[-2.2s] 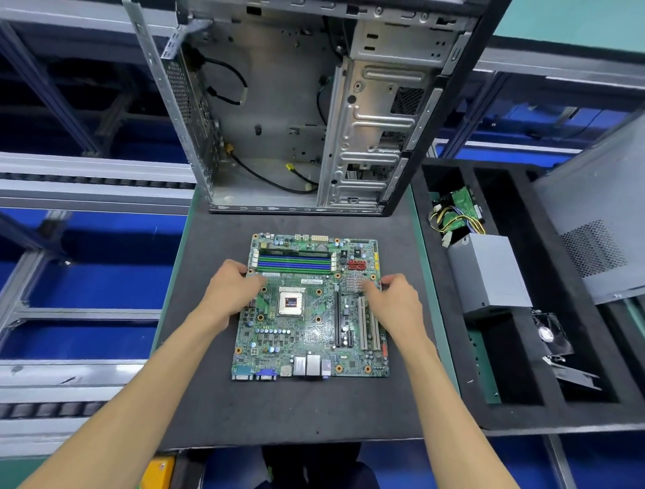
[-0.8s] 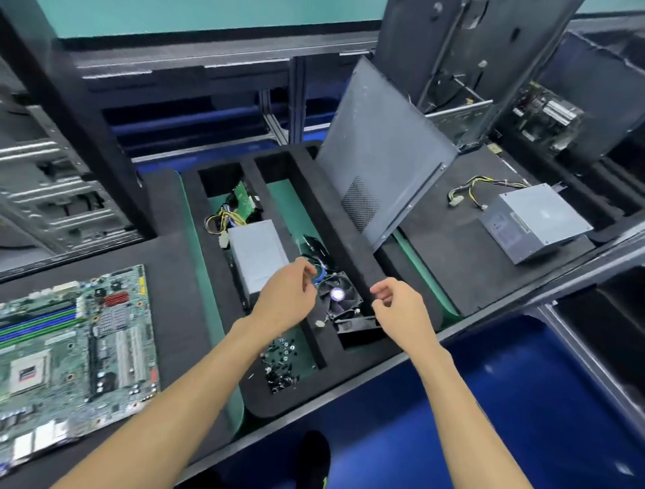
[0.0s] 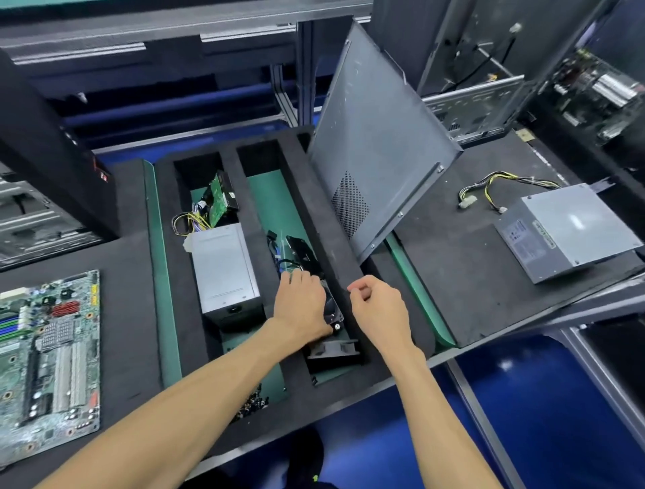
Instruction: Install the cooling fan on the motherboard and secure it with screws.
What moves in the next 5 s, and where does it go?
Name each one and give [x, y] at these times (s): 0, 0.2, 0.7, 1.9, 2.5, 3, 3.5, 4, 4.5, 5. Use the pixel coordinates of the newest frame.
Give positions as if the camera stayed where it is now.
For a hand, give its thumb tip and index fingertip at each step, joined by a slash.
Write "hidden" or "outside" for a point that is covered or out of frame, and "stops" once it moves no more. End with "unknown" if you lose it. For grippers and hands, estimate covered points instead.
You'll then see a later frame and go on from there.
black CPU cooling fan with purple label: [328, 305] [330, 287] [324, 277] outside [88, 343] [208, 350] [285, 379] [296, 349] [128, 300] outside
blue SATA cable: [278, 257] [278, 257] [295, 252] outside [78, 321] [169, 253] [260, 227] [272, 273] [283, 312] [293, 347]
left hand: [331, 318]/[309, 286] [337, 309]/[313, 267] [332, 251]/[315, 242] outside [57, 304]/[68, 303] [130, 217]/[145, 223] [230, 213]/[240, 209] [273, 288]/[285, 286] [103, 330]/[143, 259] outside
right hand: [358, 290]/[350, 291] [357, 272]/[357, 273] [332, 252]/[322, 255] outside [81, 299]/[95, 300] [203, 310]/[209, 323] [287, 335]/[277, 338] [296, 305]/[283, 309] [134, 256]/[136, 267] outside

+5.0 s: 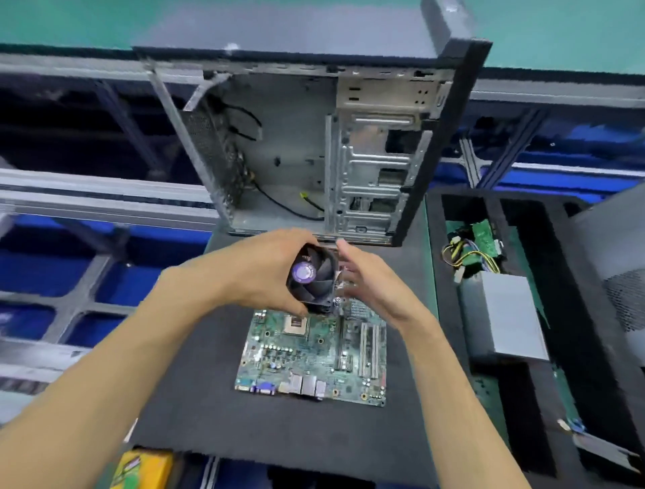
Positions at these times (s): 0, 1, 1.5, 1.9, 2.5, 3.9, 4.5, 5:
black CPU cooling fan with purple label: [311, 276] [298, 316] [297, 317] [282, 316] [283, 314] [283, 315] [291, 316] [301, 317]
left hand: [309, 315]/[323, 255] [298, 343]/[305, 282] [298, 346]/[306, 284] [240, 321]/[252, 304] [242, 301]/[248, 299] [255, 295]/[258, 297] [232, 280]/[258, 271] [309, 351]/[314, 286]
right hand: [332, 242]/[314, 257] [345, 311]/[340, 300] [323, 293]/[322, 281] [254, 338]/[275, 275] [262, 340]/[273, 283] [260, 338]/[272, 281] [309, 269]/[310, 258] [355, 308]/[363, 288]

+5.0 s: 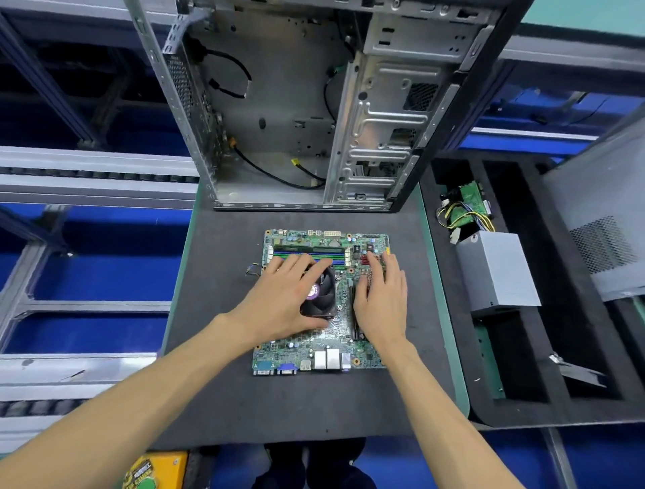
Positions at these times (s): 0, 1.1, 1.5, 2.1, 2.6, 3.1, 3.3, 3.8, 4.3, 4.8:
black CPU cooling fan with purple label: [316, 292] [284, 331] [284, 331] [284, 331] [284, 331] [314, 303] [317, 294] [319, 288] stops
orange and black screwdriver: hidden outside outside outside [223, 458] [454, 334] [433, 289] [376, 239] [370, 243] [359, 243]
left hand: [330, 325]/[326, 259] outside outside outside [152, 437]/[178, 436] [338, 328]/[315, 295] [346, 333]/[329, 259] [344, 319]/[332, 262] stops
right hand: [366, 277]/[371, 256] [53, 480]/[26, 468] outside outside [221, 428]/[215, 419] [493, 253]/[444, 276] [462, 219]/[428, 242] [402, 179]/[375, 210] [393, 187]/[368, 217] [364, 191]/[348, 225]

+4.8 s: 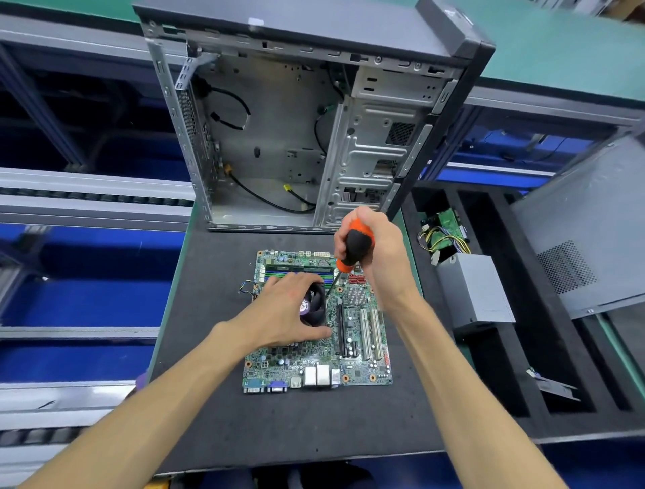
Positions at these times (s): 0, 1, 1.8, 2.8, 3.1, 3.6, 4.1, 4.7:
orange and black screwdriver: [349, 257] [363, 269] [355, 266] [363, 267] [353, 266] [370, 269] [386, 263] [383, 274]
right hand: [353, 211]/[339, 241] [358, 270]/[368, 272] [363, 271]/[374, 272] [370, 267]/[388, 266] [364, 261]/[381, 260] [359, 273]/[373, 290] [379, 268]/[399, 282] [376, 272]/[404, 282]

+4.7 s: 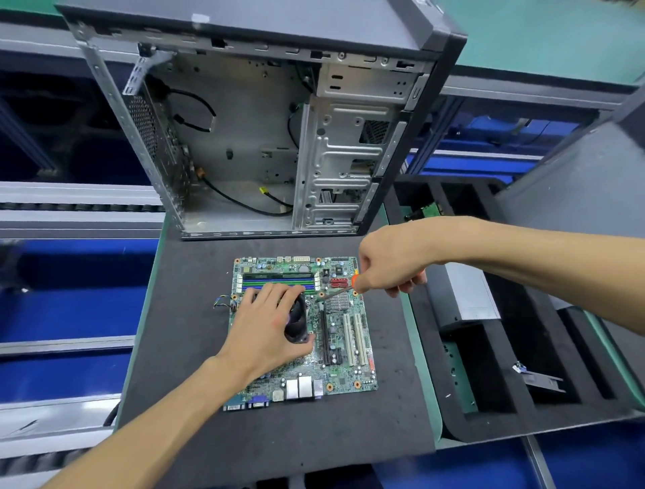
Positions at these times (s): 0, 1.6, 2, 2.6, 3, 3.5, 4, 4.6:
orange and black screwdriver: [360, 282] [347, 279] [330, 281] [322, 275] [329, 269] [310, 284] [327, 286] [337, 282]
left hand: [311, 337]/[300, 292] [304, 347]/[297, 284] [307, 347]/[298, 285] [316, 337]/[291, 298] stops
right hand: [353, 281]/[382, 289] [342, 279]/[358, 280] [334, 270]/[347, 264] [339, 274]/[340, 257] [323, 284]/[328, 275] [326, 271]/[339, 277] [334, 284]/[332, 290] [343, 288]/[360, 292]

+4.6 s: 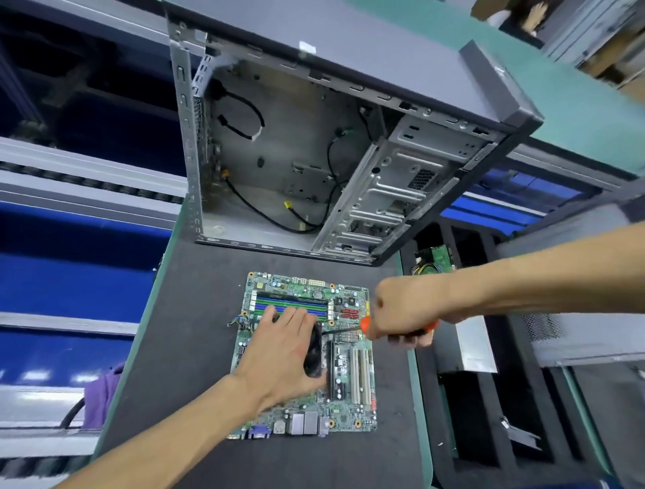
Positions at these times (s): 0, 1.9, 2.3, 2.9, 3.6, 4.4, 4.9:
orange and black screwdriver: [370, 326] hidden [385, 317] [385, 324] [394, 359] [374, 370] [377, 376]
left hand: [330, 371]/[305, 329] [329, 366]/[312, 323] [332, 369]/[312, 323] [332, 373]/[313, 320] [318, 379]/[316, 314] [319, 381]/[315, 320] [329, 384]/[316, 328]

